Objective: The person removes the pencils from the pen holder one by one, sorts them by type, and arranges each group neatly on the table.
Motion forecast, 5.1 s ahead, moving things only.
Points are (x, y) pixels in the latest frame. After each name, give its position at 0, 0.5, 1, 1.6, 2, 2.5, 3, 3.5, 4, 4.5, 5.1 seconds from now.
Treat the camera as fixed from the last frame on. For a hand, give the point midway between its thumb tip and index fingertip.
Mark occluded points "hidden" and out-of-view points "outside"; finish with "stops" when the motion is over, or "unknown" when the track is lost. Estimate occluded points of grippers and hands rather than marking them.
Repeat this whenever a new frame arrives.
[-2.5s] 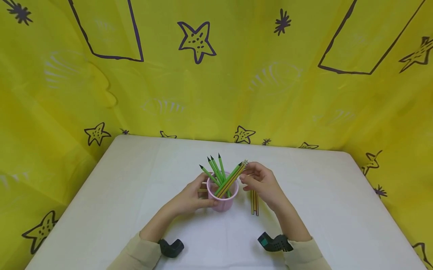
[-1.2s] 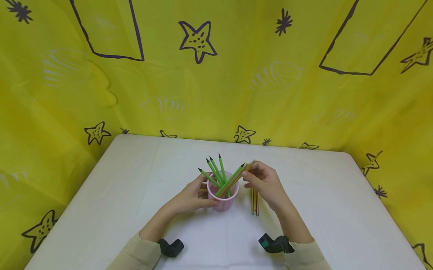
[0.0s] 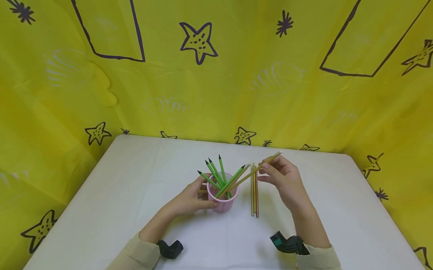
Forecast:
yellow pencil with eraser: (253, 173) (264, 168) (276, 165) (276, 170) (275, 175) (271, 180) (267, 184) (264, 186) (263, 187) (262, 194) (262, 194)
right hand: (268, 166) (278, 161) (285, 160) (280, 162) (280, 163) (276, 167) (272, 172) (268, 174) (266, 175) (266, 175) (261, 171)

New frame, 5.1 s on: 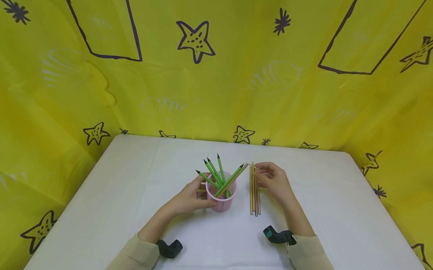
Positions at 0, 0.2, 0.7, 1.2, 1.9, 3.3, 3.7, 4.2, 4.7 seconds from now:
yellow pencil with eraser: (232, 181) (232, 181) (232, 181) (232, 181) (232, 182) (246, 175) (259, 167) (270, 166) (270, 169)
right hand: (260, 170) (256, 170) (249, 174) (243, 178) (242, 180) (261, 167) (273, 159) (283, 158) (278, 158)

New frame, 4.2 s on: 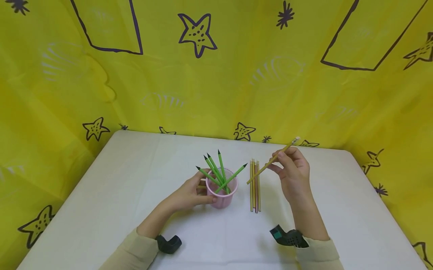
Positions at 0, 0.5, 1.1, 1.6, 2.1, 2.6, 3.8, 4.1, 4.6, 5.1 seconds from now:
yellow pencil with eraser: (273, 160) (272, 164) (267, 173) (267, 179) (264, 185) (263, 178) stops
green pencil with black tip: (231, 178) (231, 178) (231, 178) (231, 178) (231, 178) (231, 178) (231, 178) (231, 178) (241, 168) (240, 168)
left hand: (220, 185) (220, 185) (220, 185) (220, 185) (221, 185) (221, 185) (229, 180) (247, 168) (252, 160) (250, 167)
right hand: (284, 154) (280, 155) (272, 161) (272, 164) (272, 169) (270, 170) (233, 185) (231, 186) (231, 181) (231, 178)

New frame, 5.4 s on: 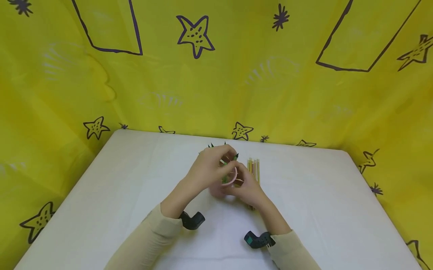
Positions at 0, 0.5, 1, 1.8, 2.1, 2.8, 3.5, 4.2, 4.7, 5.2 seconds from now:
green pencil with black tip: (228, 169) (220, 164) (193, 158) (182, 161) (185, 170) (184, 171) (185, 175) (184, 178) (196, 183) (196, 183)
left hand: (241, 161) (224, 155) (190, 147) (185, 146) (191, 151) (191, 155) (192, 160) (192, 163) (191, 164) (200, 160)

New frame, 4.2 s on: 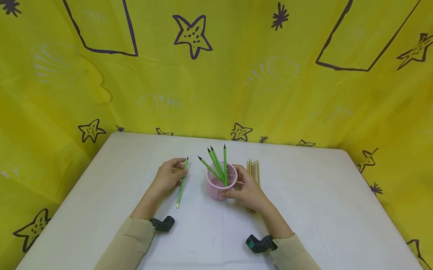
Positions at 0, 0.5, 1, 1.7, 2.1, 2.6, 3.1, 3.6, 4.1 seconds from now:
green pencil with black tip: (183, 182) (195, 187) stops
green pencil with black tip: (212, 171) (212, 171) (212, 171) (212, 171) (211, 172) (209, 172) (203, 166) (193, 158) (181, 156)
left hand: (191, 166) (190, 166) (199, 162) (211, 169) (212, 171) (210, 169) (204, 162) (193, 154) (187, 151)

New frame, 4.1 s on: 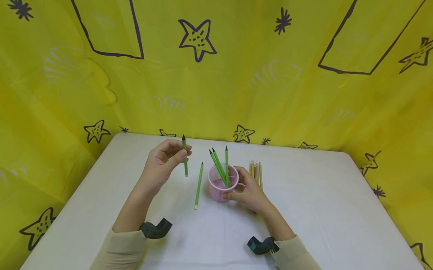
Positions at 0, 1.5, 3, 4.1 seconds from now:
green pencil with black tip: (185, 156) (185, 171) (202, 188) (202, 188)
left hand: (191, 152) (193, 159) (198, 168) (218, 161)

